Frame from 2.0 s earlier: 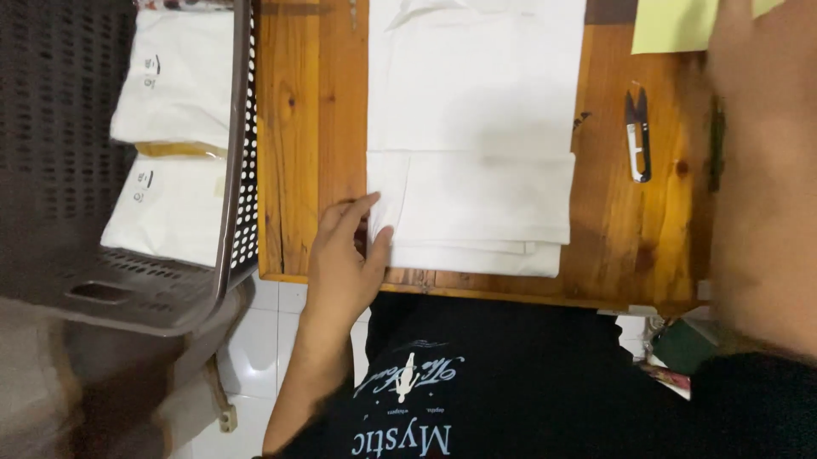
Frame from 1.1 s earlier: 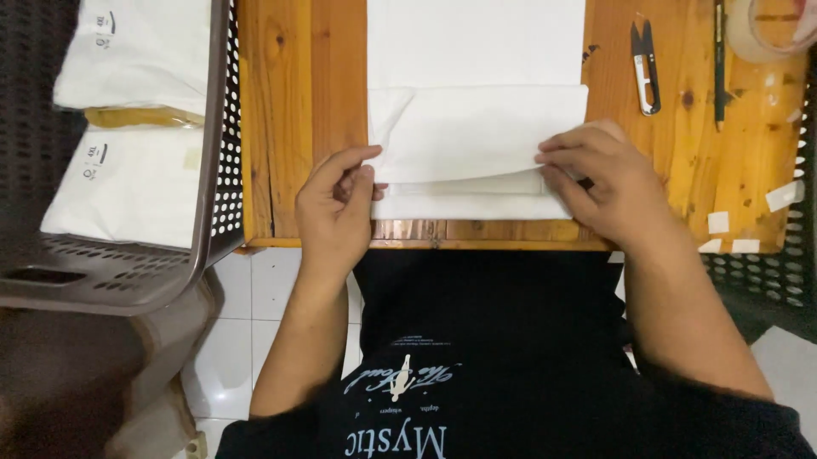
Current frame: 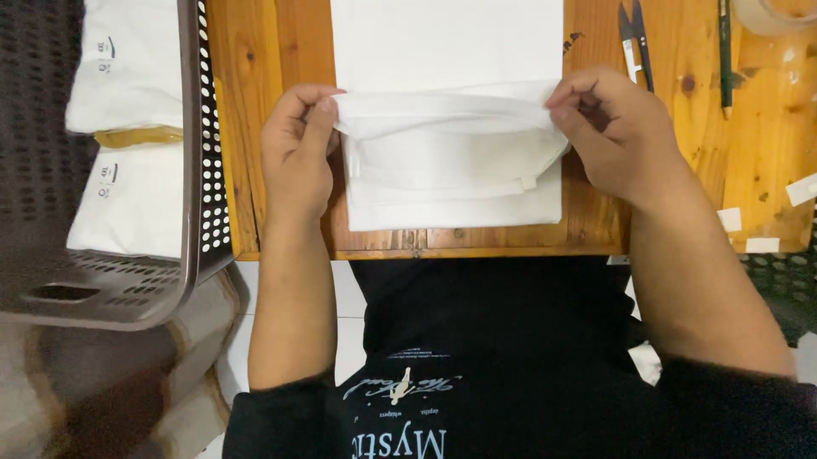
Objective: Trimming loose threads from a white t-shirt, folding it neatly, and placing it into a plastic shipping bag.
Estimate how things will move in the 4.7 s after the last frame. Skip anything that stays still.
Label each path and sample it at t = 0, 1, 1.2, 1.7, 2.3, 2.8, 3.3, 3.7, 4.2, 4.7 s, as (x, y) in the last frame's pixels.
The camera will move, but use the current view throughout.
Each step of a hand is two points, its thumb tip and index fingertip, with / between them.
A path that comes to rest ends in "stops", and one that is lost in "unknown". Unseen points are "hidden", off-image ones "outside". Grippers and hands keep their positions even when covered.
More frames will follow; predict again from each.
white t-shirt: (451, 96) (445, 99) (442, 103) (467, 106) (470, 91) (478, 92) (471, 87) (466, 76) (462, 55) (467, 64)
left hand: (327, 102)/(339, 111) (359, 154)/(336, 89) (358, 174)/(320, 126) (392, 204)/(352, 140) (447, 158)/(493, 147) (462, 138)/(475, 132) (467, 148)/(460, 136) (477, 140)/(473, 119) (520, 150)/(524, 96) (495, 113)/(521, 92)
right hand: (561, 110)/(554, 106) (546, 135)/(541, 115) (540, 158)/(576, 106) (578, 164)/(582, 124) (606, 157)/(601, 144) (603, 145)/(585, 122) (549, 122)/(519, 113) (561, 111)/(538, 122) (545, 139)/(550, 110) (577, 121)/(574, 98)

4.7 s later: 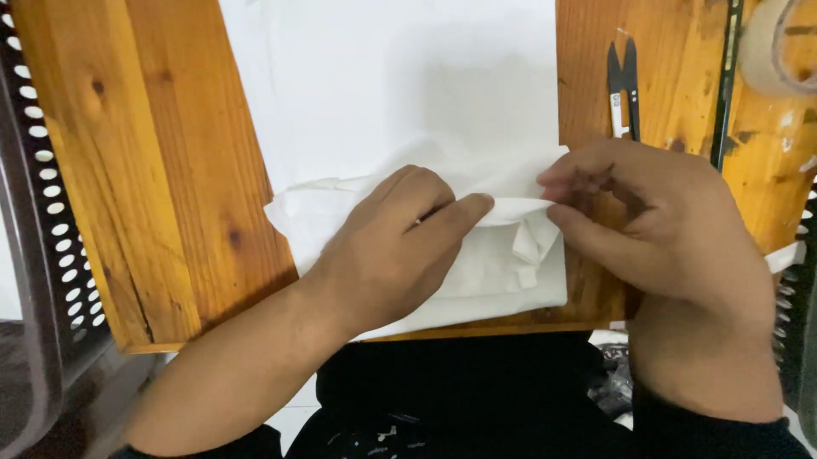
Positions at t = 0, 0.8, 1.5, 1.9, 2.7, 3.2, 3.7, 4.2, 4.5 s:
white t-shirt: (411, 134) (421, 126) (422, 132) (421, 140) (422, 137) (415, 107) (409, 112) (406, 119) (408, 125)
black and silver thread snips: (624, 97) (624, 97) (624, 97) (624, 97) (624, 97) (631, 113) (578, 239) (600, 233) (593, 241)
left hand: (448, 206)/(483, 194) (431, 186)/(474, 186) (484, 200)/(505, 215) (473, 199)/(493, 228) (498, 215)/(518, 236) (475, 202)/(499, 227) (464, 204)/(489, 200) (404, 170)/(446, 175) (460, 236)/(472, 190)
right hand: (549, 214)/(547, 182) (537, 233)/(523, 218) (516, 248)/(534, 227) (527, 242)/(538, 235) (533, 257)/(561, 210) (620, 142)/(631, 112) (509, 265)/(540, 208) (536, 249)/(554, 217) (530, 239)/(543, 231)

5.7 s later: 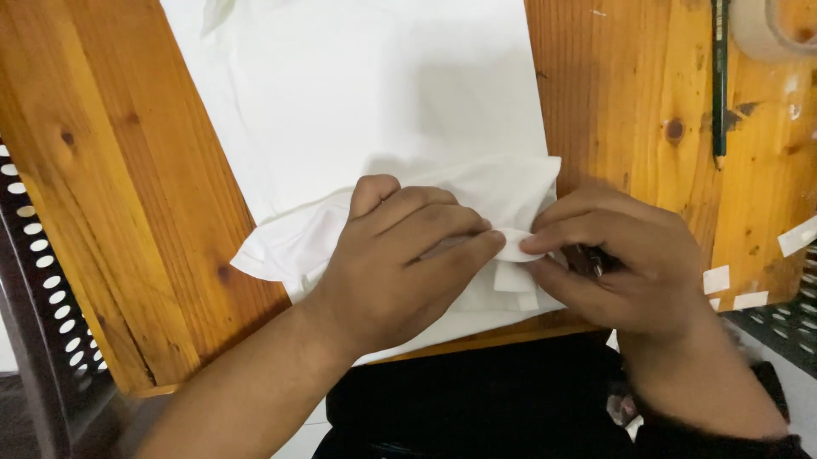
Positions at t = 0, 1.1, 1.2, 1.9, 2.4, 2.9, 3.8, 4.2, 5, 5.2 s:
white t-shirt: (389, 140) (386, 156) stops
black and silver thread snips: (591, 260) (588, 243) (579, 245) (534, 274) (527, 271) (527, 270) (521, 269) stops
left hand: (482, 226)/(494, 243) (484, 241)/(503, 245) (484, 240)/(501, 243) (483, 238)/(496, 242) (478, 231)/(495, 240) (483, 231)/(495, 243) (484, 240)/(497, 249) stops
right hand: (522, 263)/(526, 243) (576, 295)/(556, 223) (604, 306)/(554, 227) (512, 289)/(533, 247) (508, 281)/(531, 247) (508, 282)/(529, 248) (505, 279)/(527, 250) (509, 282)/(527, 250) (504, 277)/(525, 244) (509, 281)/(515, 244)

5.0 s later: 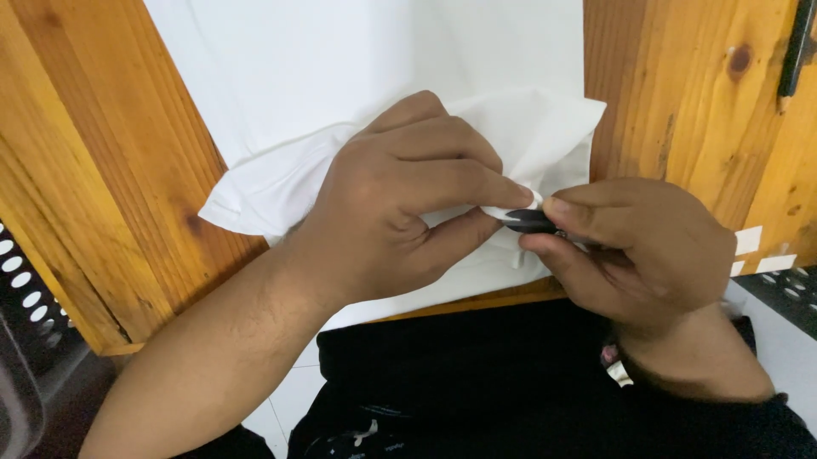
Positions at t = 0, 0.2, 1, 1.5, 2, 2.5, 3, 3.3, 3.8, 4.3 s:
right hand: (524, 237)/(554, 199) (529, 241)/(544, 199) (525, 242)/(550, 205) (528, 243)/(546, 209) (526, 240)/(553, 204) (520, 240)/(548, 211) (521, 237)/(549, 211) (519, 241)/(551, 212) (523, 236)/(552, 215) (530, 248)/(552, 220)

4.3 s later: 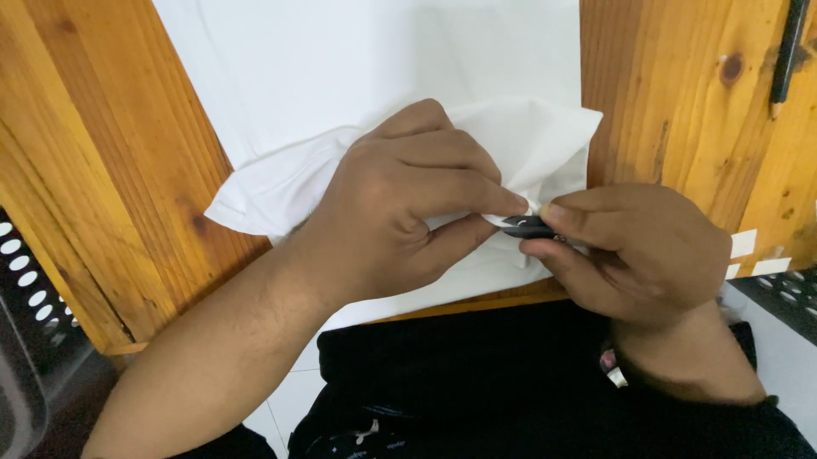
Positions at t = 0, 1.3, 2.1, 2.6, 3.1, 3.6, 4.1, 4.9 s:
black and silver thread snips: (553, 232) (630, 214) (602, 235) (595, 239) (617, 240) (624, 233) (592, 233) (568, 241)
left hand: (511, 207)/(524, 211) (485, 202)/(517, 159) (439, 169)/(458, 199) (483, 176)/(517, 196) (485, 181)/(504, 187) (460, 166)/(481, 183) (494, 208)/(499, 191) (485, 194)/(489, 188)
right hand: (526, 248)/(547, 221) (554, 210)/(566, 192) (505, 235)/(555, 192) (525, 205)/(551, 205) (534, 207)/(559, 213) (509, 251)/(569, 194) (513, 203)/(526, 186) (530, 256)/(556, 204)

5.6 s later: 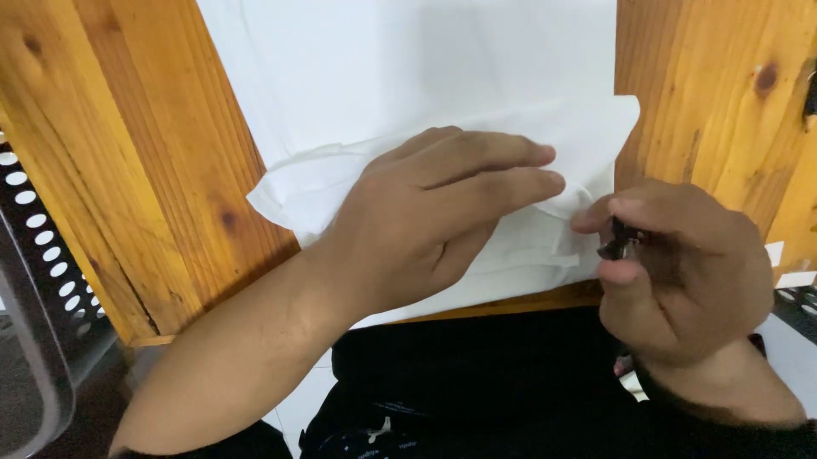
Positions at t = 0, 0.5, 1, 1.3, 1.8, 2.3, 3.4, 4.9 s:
black and silver thread snips: (622, 238) (607, 236) (616, 247) (597, 231) (585, 228) (583, 228) (582, 231) (578, 236)
left hand: (506, 177)/(553, 183) (526, 190)/(532, 195) (528, 184)/(554, 177) (529, 190)/(544, 185) (532, 193)/(542, 180) (534, 193)/(545, 185) (534, 193)/(541, 193) (529, 192)/(537, 200)
right hand: (603, 261)/(621, 202) (573, 243)/(592, 198) (586, 260)/(620, 207) (570, 237)/(598, 202) (557, 235)/(585, 204) (553, 236)/(580, 204) (549, 236)/(580, 206) (545, 242)/(574, 213)

